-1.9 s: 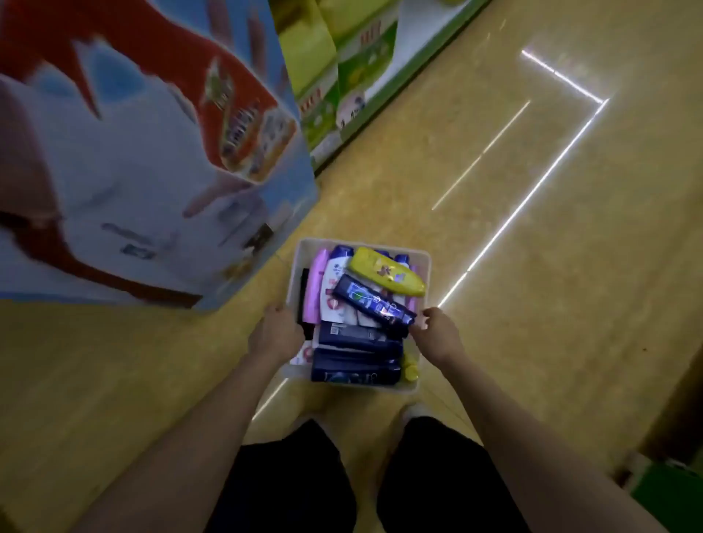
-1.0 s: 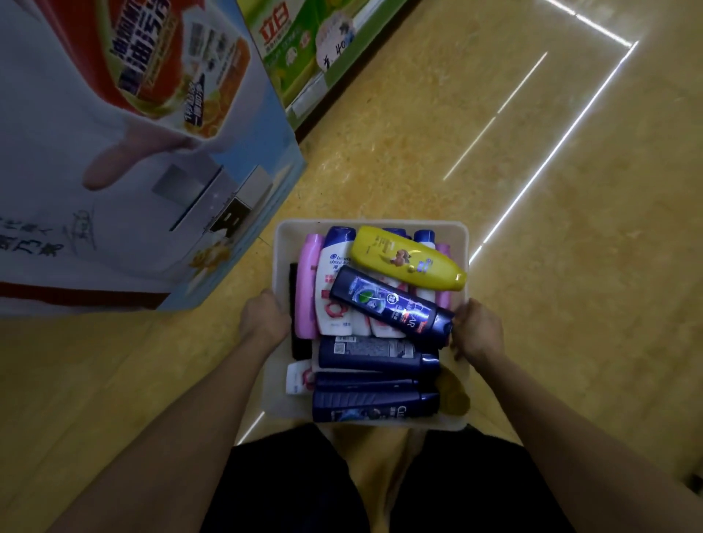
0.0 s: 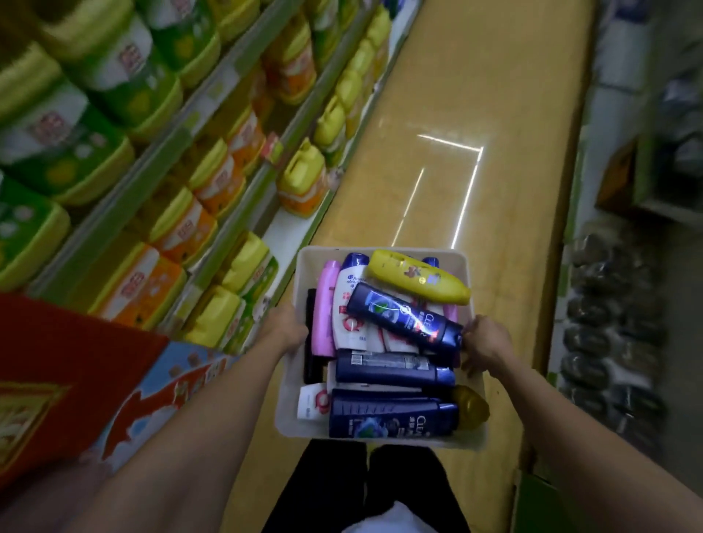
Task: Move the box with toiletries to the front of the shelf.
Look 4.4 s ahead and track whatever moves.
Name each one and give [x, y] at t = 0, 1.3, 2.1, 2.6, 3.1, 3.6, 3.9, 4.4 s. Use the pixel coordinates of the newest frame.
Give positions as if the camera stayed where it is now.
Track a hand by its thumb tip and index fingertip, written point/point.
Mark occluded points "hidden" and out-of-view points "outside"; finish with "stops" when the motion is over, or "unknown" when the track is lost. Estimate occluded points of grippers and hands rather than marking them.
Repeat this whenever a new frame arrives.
translucent plastic box of toiletries: [382, 346] outside outside outside outside outside outside outside
yellow shampoo bottle: [417, 277] outside outside outside outside outside outside outside
dark blue Clear shampoo bottle: [404, 319] outside outside outside outside outside outside outside
white Head & Shoulders bottle: [348, 304] outside outside outside outside outside outside outside
white Head & Shoulders bottle: [397, 311] outside outside outside outside outside outside outside
white Head & Shoulders bottle: [431, 265] outside outside outside outside outside outside outside
pink shampoo bottle: [325, 309] outside outside outside outside outside outside outside
left hand: [294, 331]/[289, 323] outside outside outside outside outside outside outside
right hand: [466, 334]/[461, 342] outside outside outside outside outside outside outside

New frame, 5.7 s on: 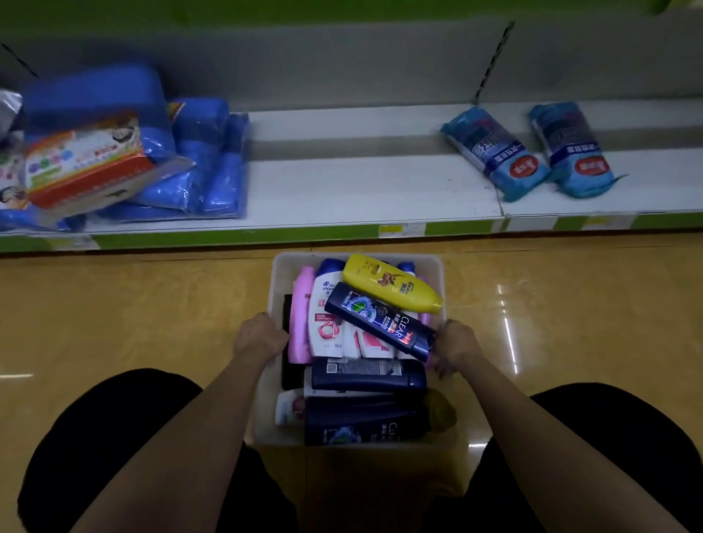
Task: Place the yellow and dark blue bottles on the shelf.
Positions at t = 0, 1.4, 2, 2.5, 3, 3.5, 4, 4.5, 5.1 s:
yellow shampoo bottle: [392, 284] [364, 214] hidden hidden hidden hidden hidden hidden hidden
dark blue Clear shampoo bottle: [380, 321] [418, 286] hidden hidden hidden hidden hidden hidden hidden
white Head & Shoulders bottle: [373, 326] hidden hidden [377, 311] stops
white Head & Shoulders bottle: [406, 270] hidden hidden [407, 310] stops
pink shampoo bottle: [301, 314] hidden hidden [314, 309] stops
left hand: [276, 332]/[264, 325] [361, 294]/[315, 233] unknown
right hand: [435, 344]/[436, 344] [394, 307]/[445, 235] unknown

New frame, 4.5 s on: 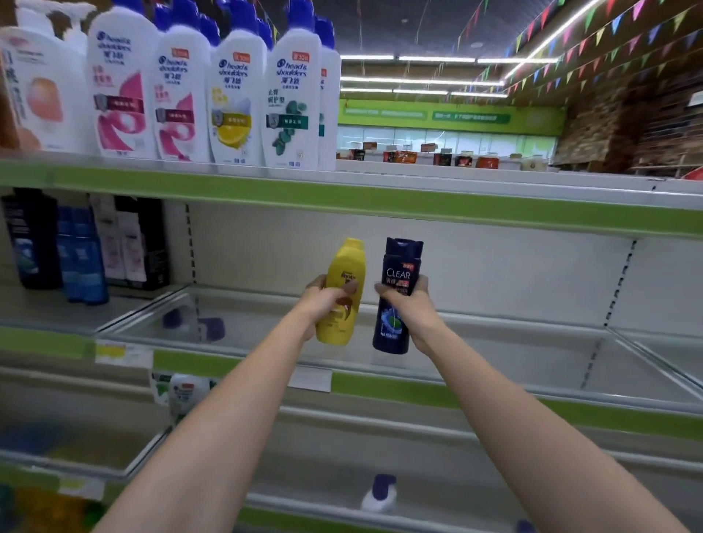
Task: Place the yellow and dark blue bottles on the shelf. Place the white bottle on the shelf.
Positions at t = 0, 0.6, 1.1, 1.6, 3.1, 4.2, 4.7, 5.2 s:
yellow shampoo bottle: [342, 292] [333, 272] stops
dark blue Clear shampoo bottle: [398, 296] [378, 274] stops
left hand: [358, 282]/[345, 280] [340, 271]/[337, 263] [339, 303]/[332, 286] [345, 299]/[316, 283] outside outside outside outside
right hand: [378, 287]/[399, 281] [359, 286]/[375, 261] [361, 292]/[381, 270] [376, 310]/[403, 284] outside outside outside outside

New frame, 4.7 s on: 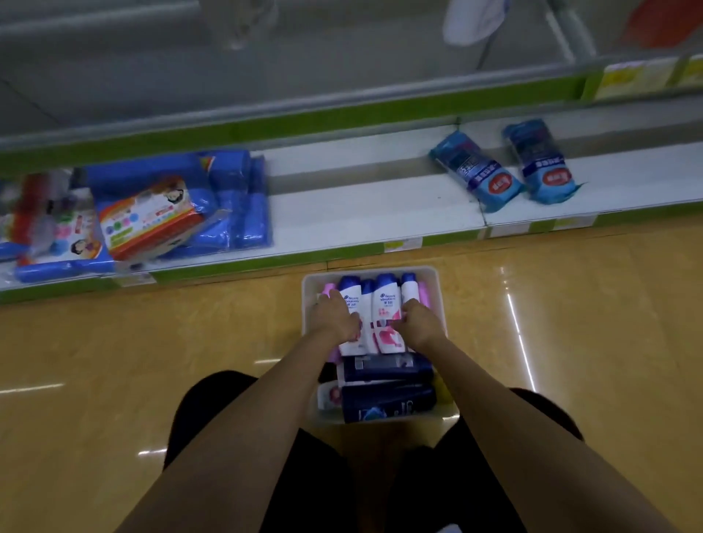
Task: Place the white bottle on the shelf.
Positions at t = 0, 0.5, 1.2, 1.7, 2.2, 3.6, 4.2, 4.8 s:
white Head & Shoulders bottle: [351, 314] [350, 324] [304, 320] hidden hidden hidden hidden hidden
white Head & Shoulders bottle: [388, 313] [376, 317] [374, 322] hidden hidden hidden hidden hidden
left hand: [357, 312]/[333, 296] [364, 323]/[331, 310] [326, 318]/[304, 302] [151, 191]/outside unknown
right hand: [390, 322]/[401, 309] [374, 322]/[404, 300] [363, 326]/[383, 305] [302, 204]/[418, 126] unknown

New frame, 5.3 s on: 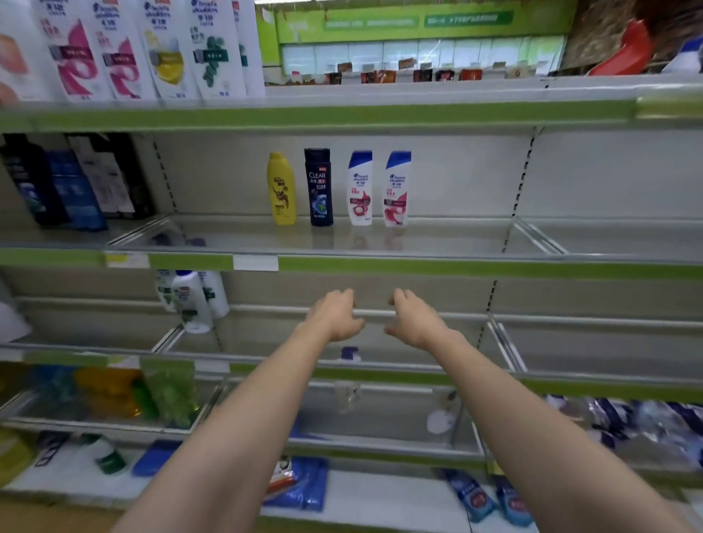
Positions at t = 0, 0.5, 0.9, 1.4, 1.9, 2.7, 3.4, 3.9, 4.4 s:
white Head & Shoulders bottle: outside outside outside outside outside outside [357, 502] [354, 412] [360, 300]
white Head & Shoulders bottle: outside outside outside outside outside outside [405, 506] [409, 418] [412, 305]
left hand: [363, 319]/[351, 303] [352, 449]/[345, 423] outside/[345, 507] outside outside outside [370, 501]/[353, 476] [366, 411]/[352, 389] [374, 294]/[365, 278]
right hand: [383, 326]/[393, 302] [376, 449]/[385, 421] outside/[395, 513] outside outside outside [395, 503]/[410, 492] [395, 414]/[412, 405] [400, 301]/[416, 292]

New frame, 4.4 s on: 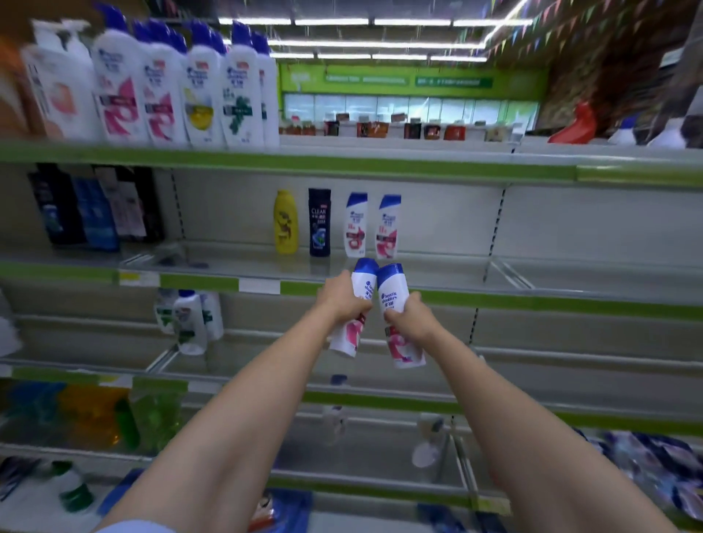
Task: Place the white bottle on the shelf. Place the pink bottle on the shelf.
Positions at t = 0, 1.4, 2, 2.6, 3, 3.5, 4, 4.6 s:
white Head & Shoulders bottle: [355, 308] [353, 220] [354, 218] [354, 218] [354, 218] hidden hidden hidden
white Head & Shoulders bottle: [400, 314] [389, 224] [388, 221] [388, 221] [388, 221] hidden hidden hidden
left hand: [367, 303]/[359, 289] [359, 226]/[350, 217] [353, 248]/[343, 233] [359, 344]/[350, 323] [356, 433]/[348, 406] outside/[348, 523] outside outside
right hand: [389, 310]/[403, 303] [375, 229]/[394, 227] [379, 252]/[400, 239] [377, 351]/[390, 326] [367, 438]/[383, 410] outside/[390, 529] outside outside

